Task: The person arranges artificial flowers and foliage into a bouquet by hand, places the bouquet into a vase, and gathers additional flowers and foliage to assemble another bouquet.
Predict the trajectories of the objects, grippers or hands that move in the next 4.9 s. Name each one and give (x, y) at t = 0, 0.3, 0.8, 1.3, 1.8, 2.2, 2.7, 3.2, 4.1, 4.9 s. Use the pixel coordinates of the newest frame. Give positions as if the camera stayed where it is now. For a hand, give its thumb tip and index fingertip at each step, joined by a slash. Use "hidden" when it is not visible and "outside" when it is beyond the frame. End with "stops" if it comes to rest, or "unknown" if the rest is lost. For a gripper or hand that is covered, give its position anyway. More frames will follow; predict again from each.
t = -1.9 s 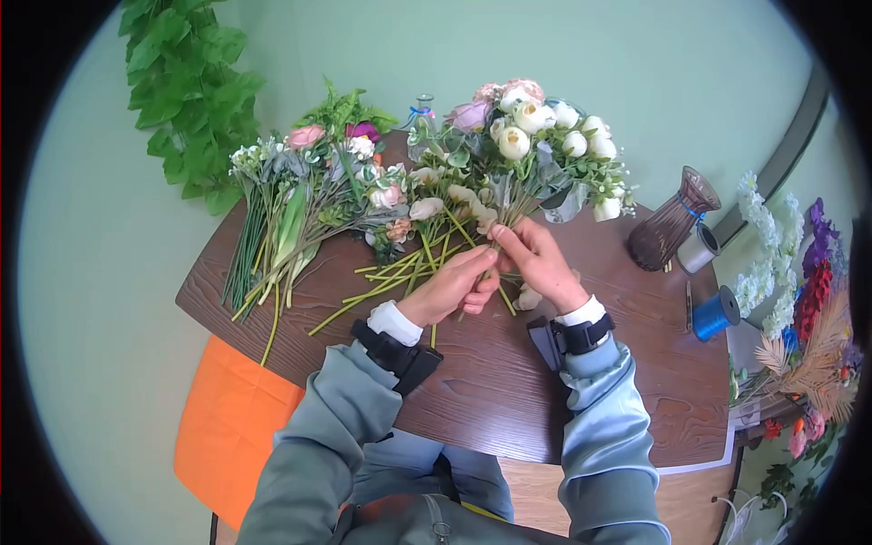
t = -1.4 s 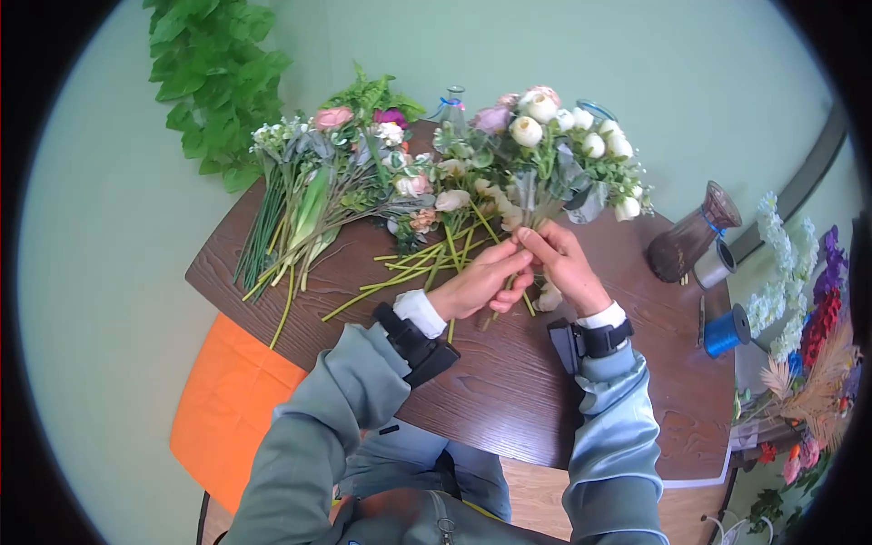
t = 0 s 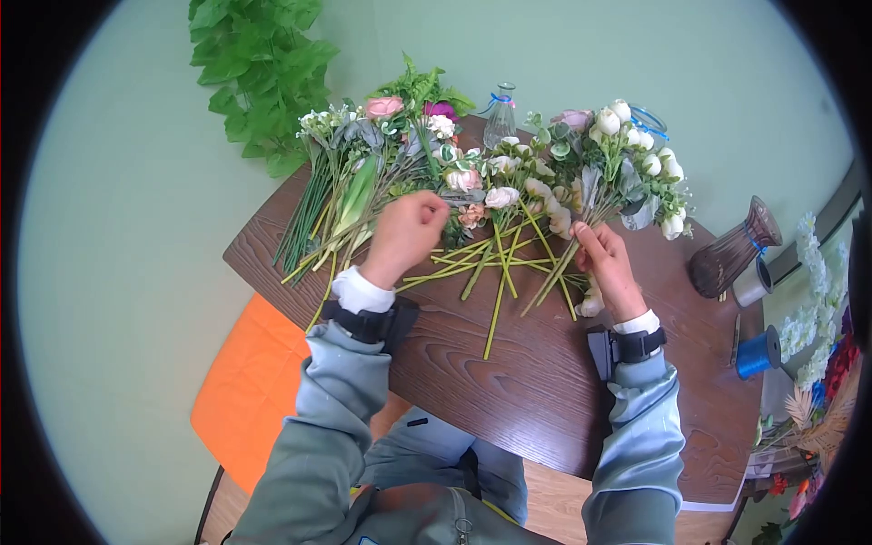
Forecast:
white and pastel artificial flower bouquet: (609, 174) (611, 175) (624, 173) (625, 171) (627, 171) (630, 172) (674, 199) (662, 194) (648, 190) (626, 179)
pink rose and greenery bunch: (420, 157) (420, 157) (419, 158) (420, 155) (434, 121) (428, 68) (544, 95) (523, 116) (597, 177) (594, 175)
left hand: (448, 216)/(444, 215) (393, 220)/(394, 201) (399, 219)/(402, 211) (372, 206)/(370, 191) (370, 184)/(381, 163) (396, 154)/(385, 124) (532, 202)/(517, 149) (519, 216)/(506, 173) (565, 233)/(567, 225) (559, 222)/(564, 245)
right hand: (580, 224)/(570, 239) (580, 225)/(573, 240) (586, 219)/(574, 233) (585, 220)/(574, 232) (584, 219)/(573, 230) (583, 218)/(574, 232) (605, 210)/(594, 225) (598, 215)/(593, 229) (568, 241)/(573, 227) (597, 250)/(595, 221)

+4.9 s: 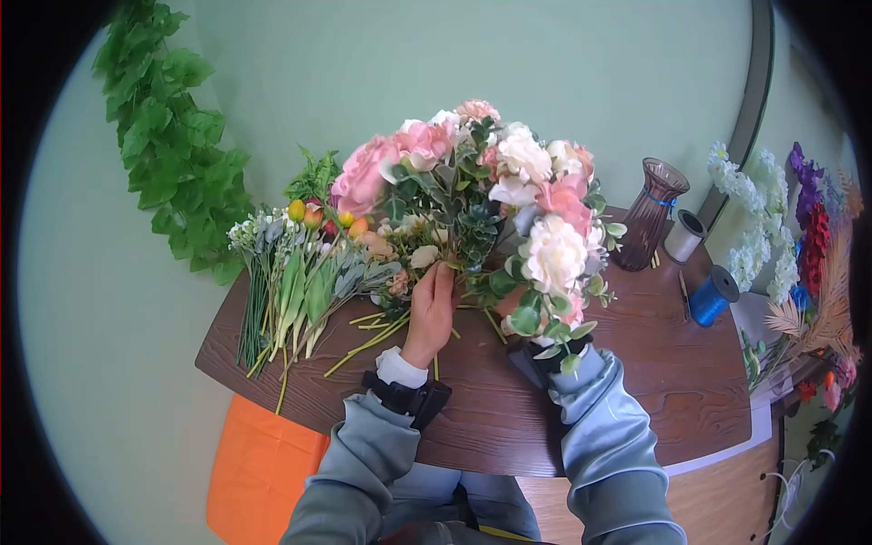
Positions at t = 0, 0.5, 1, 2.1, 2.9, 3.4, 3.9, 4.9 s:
white and pastel artificial flower bouquet: (497, 204) (481, 217) (481, 250) (485, 237) (463, 219) (463, 236) (480, 257) (505, 283)
left hand: (442, 265)/(457, 283) (446, 271)/(466, 279) (440, 306)/(436, 284) (461, 291)/(469, 276) (420, 269)/(421, 270) (424, 274)/(426, 252) (437, 289)/(436, 268) (444, 294)/(442, 280)

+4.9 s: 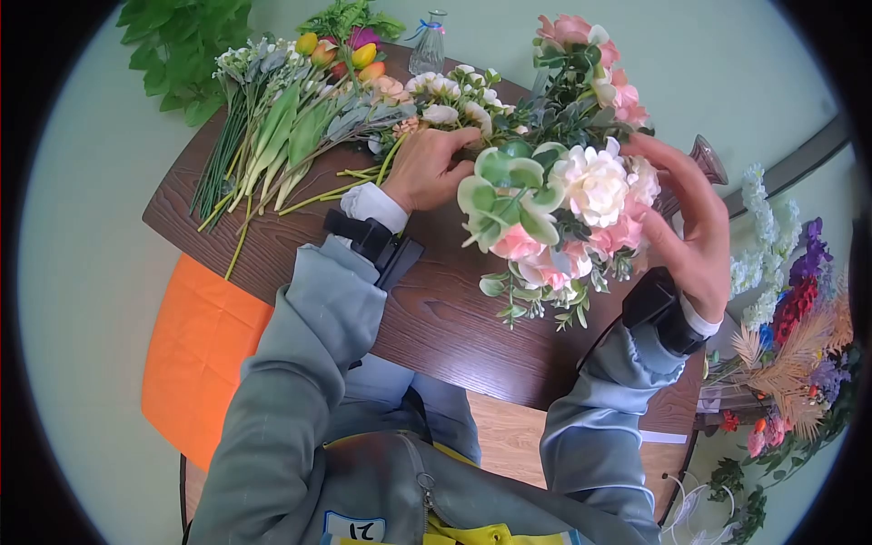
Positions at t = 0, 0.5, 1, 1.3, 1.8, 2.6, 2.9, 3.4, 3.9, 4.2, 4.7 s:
white and pastel artificial flower bouquet: (565, 177) (570, 184) (569, 181) (567, 181) (558, 183) (549, 189) (539, 187) (542, 198) (554, 205) stops
left hand: (473, 167)/(472, 152) (474, 170)/(477, 153) (476, 171)/(477, 153) (475, 170)/(473, 153) (481, 180)/(482, 155) (484, 179)/(487, 159) (493, 196)/(495, 174) (520, 210)/(524, 190) (512, 218)/(517, 197) (485, 234)/(491, 212) (511, 221)/(513, 199)
right hand: (641, 208)/(645, 144) (642, 223)/(637, 163) (673, 224)/(691, 171) (647, 220)/(644, 169) (655, 178)/(656, 142) (680, 175)/(683, 141) (662, 196)/(665, 151) (657, 182)/(661, 137) (660, 178)/(665, 123) (673, 169)/(677, 130) (648, 183)/(663, 126)

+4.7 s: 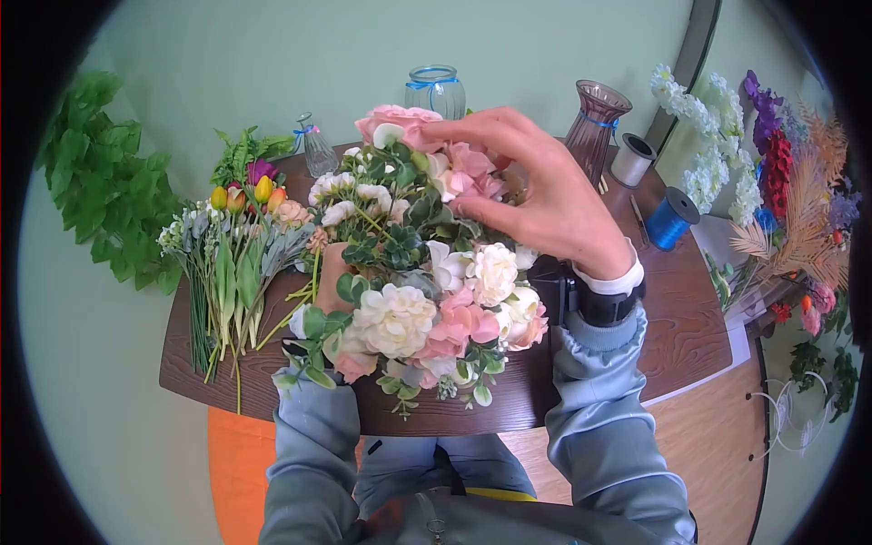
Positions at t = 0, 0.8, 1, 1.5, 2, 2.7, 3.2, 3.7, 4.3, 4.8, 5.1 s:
white and pastel artificial flower bouquet: (422, 259) (423, 258) (423, 264) (423, 260) (421, 268) (436, 268) stops
left hand: (415, 282)/(412, 261) (412, 282)/(409, 262) (402, 288)/(397, 267) (408, 289)/(402, 271) (426, 280)/(419, 263) (402, 277)/(394, 260) (394, 274)/(384, 260) stops
right hand: (471, 197)/(441, 139) (470, 205)/(447, 120) (473, 218)/(430, 129) (478, 219)/(438, 124) (472, 255)/(420, 143) (474, 169)/(466, 105) (489, 154)/(472, 110) (489, 193)/(443, 144) (484, 187)/(445, 143) (474, 162)/(467, 132) (481, 188)/(466, 168)

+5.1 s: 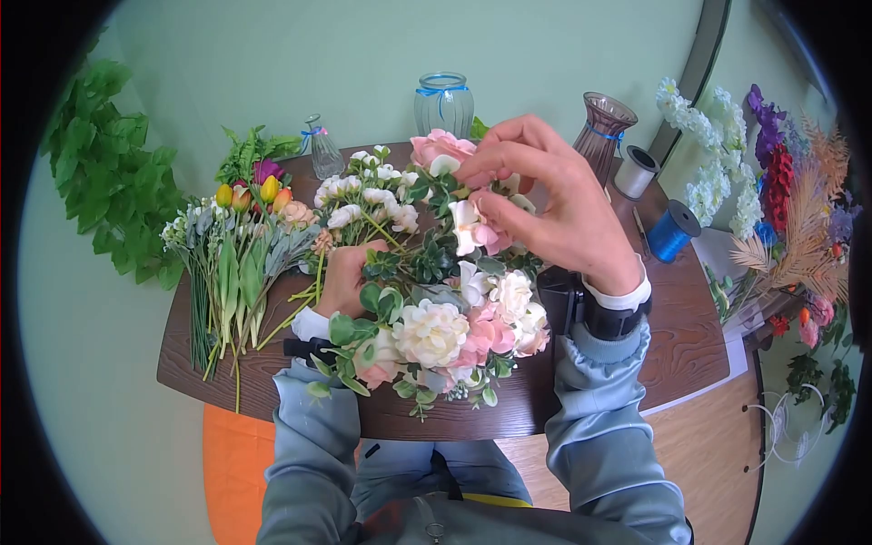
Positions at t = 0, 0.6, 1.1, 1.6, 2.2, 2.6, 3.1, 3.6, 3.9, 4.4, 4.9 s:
white and pastel artificial flower bouquet: (444, 272) (441, 271) (442, 271) (442, 267) (444, 271) (447, 272) (449, 276) (449, 274) (447, 272) (426, 260) (383, 228)
right hand: (492, 197)/(478, 177) (492, 209)/(464, 190) (472, 211)/(464, 179) (482, 207)/(472, 194) (476, 186)/(492, 179) (480, 189)/(483, 171) (479, 190)/(477, 156) (487, 189)/(486, 176) (496, 179)/(492, 169) (526, 142)/(521, 134) (524, 143)/(516, 121)

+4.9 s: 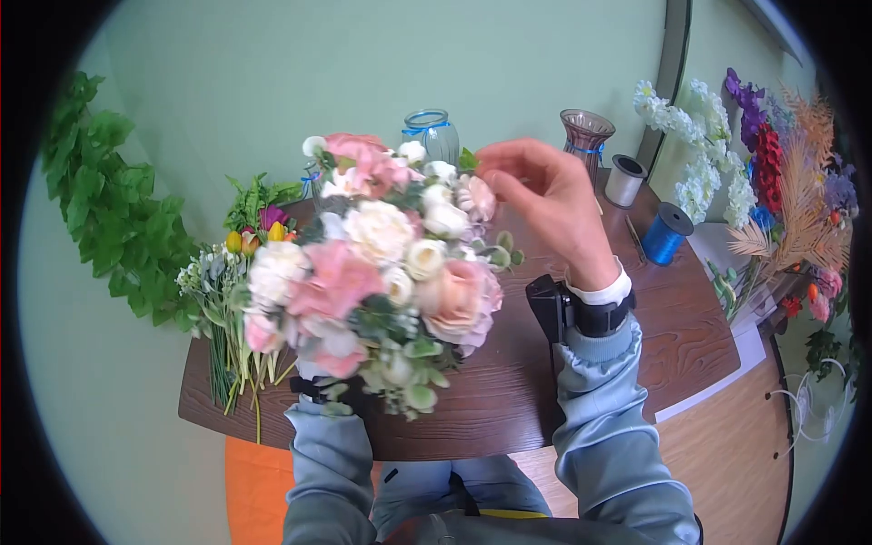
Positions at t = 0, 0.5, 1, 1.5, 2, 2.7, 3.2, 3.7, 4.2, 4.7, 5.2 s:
white and pastel artificial flower bouquet: (381, 266) (347, 229) (353, 215) (373, 193) (387, 199) (385, 201) (395, 201) stops
left hand: (370, 312)/(370, 307) (352, 291)/(356, 290) (352, 281)/(355, 284) (375, 273)/(377, 299) (383, 277)/(386, 300) (386, 276)/(387, 300) (393, 285)/(390, 309) (393, 285)/(391, 309) unknown
right hand: (492, 177)/(483, 157) (466, 186)/(461, 148) (469, 172)/(467, 152) (474, 166)/(478, 137) (489, 171)/(481, 147) (466, 192)/(463, 165) (483, 206)/(489, 191) (486, 209)/(481, 173) (495, 203)/(474, 168) (473, 206)/(471, 171) (478, 186)/(479, 174)

